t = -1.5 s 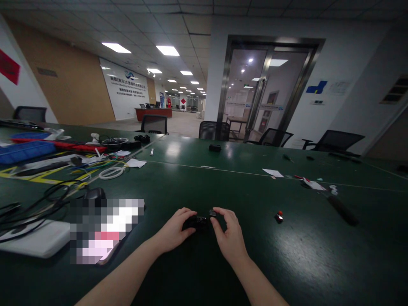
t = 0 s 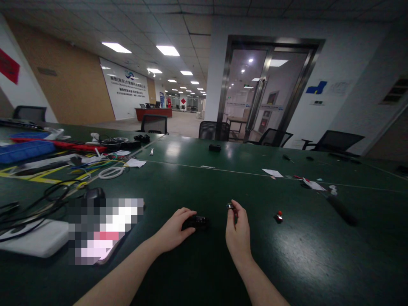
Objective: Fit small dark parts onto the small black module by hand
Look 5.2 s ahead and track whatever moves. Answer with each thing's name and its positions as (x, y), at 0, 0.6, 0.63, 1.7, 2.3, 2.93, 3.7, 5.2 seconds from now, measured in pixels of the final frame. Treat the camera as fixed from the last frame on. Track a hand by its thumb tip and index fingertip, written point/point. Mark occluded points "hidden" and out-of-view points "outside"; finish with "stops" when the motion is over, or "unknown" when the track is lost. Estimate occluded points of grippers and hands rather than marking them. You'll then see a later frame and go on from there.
small dark part: (231, 206) (231, 206) (231, 206) (230, 206) (225, 207) (203, 223) (201, 228) (200, 226)
right hand: (230, 210)/(231, 201) (231, 211)/(232, 201) (231, 211)/(232, 201) (230, 211)/(231, 202) (226, 211)/(226, 203) (206, 227)/(203, 220) (204, 233)/(201, 225) (206, 231)/(204, 220)

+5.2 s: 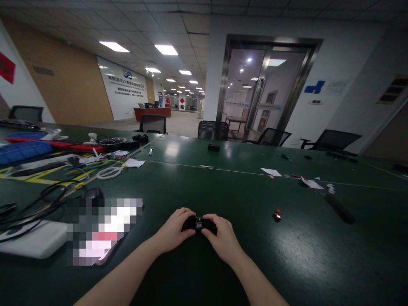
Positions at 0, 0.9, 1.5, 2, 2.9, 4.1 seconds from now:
small dark part: (199, 225) (199, 225) (199, 226) (199, 227) (201, 225) (217, 210)
right hand: (205, 231)/(203, 220) (205, 231)/(202, 220) (204, 232)/(199, 220) (202, 233)/(199, 223) (203, 230)/(200, 221) (217, 216)/(216, 205)

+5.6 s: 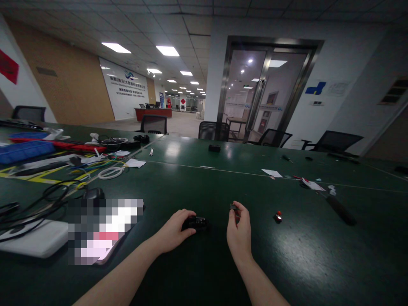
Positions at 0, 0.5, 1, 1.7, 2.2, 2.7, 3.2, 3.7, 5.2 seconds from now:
small dark part: (233, 207) (233, 207) (231, 207) (208, 216) (201, 227) (202, 229) (203, 227) (201, 227) (201, 231)
right hand: (232, 211)/(233, 202) (231, 210)/(233, 203) (230, 211)/(231, 204) (210, 221)/(208, 215) (204, 231)/(200, 226) (204, 233)/(199, 228) (204, 236)/(201, 223) (206, 234)/(204, 218) (205, 238)/(200, 228)

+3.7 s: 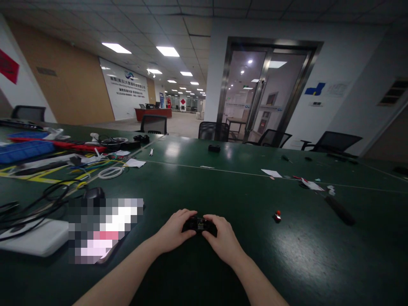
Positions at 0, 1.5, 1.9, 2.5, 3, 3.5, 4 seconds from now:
small dark part: (201, 226) (201, 230) (201, 227) (209, 219) (220, 212) (230, 208) (239, 207)
right hand: (206, 233)/(203, 217) (204, 237)/(200, 228) (204, 235)/(200, 227) (211, 224)/(207, 216) (222, 217)/(220, 207) (231, 211)/(229, 203) (238, 209)/(237, 202)

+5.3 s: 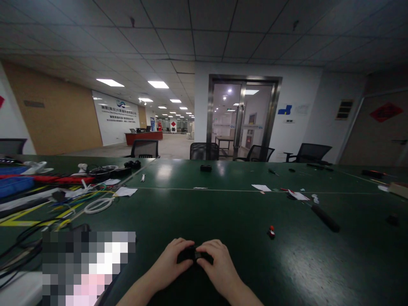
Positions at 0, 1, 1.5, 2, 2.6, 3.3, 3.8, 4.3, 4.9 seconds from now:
small dark part: (198, 255) (199, 255) (199, 256) (199, 256) (199, 256) (199, 256) (201, 251) (204, 243) (212, 236)
right hand: (200, 261)/(194, 251) (203, 267)/(198, 247) (205, 264)/(200, 246) (203, 264)/(199, 246) (202, 266)/(197, 255) (202, 264)/(197, 256) (203, 259)/(198, 251) (207, 250)/(203, 238) (213, 241)/(210, 231)

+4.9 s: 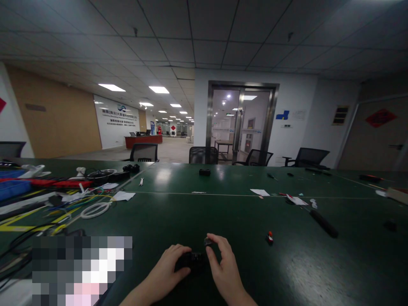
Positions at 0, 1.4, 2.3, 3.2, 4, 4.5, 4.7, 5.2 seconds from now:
small dark part: (208, 241) (221, 234) (195, 263) stops
right hand: (210, 247)/(207, 236) (221, 238)/(221, 229) (198, 272)/(193, 262) (200, 273)/(195, 253) (200, 272)/(195, 255) (198, 272)/(195, 260) stops

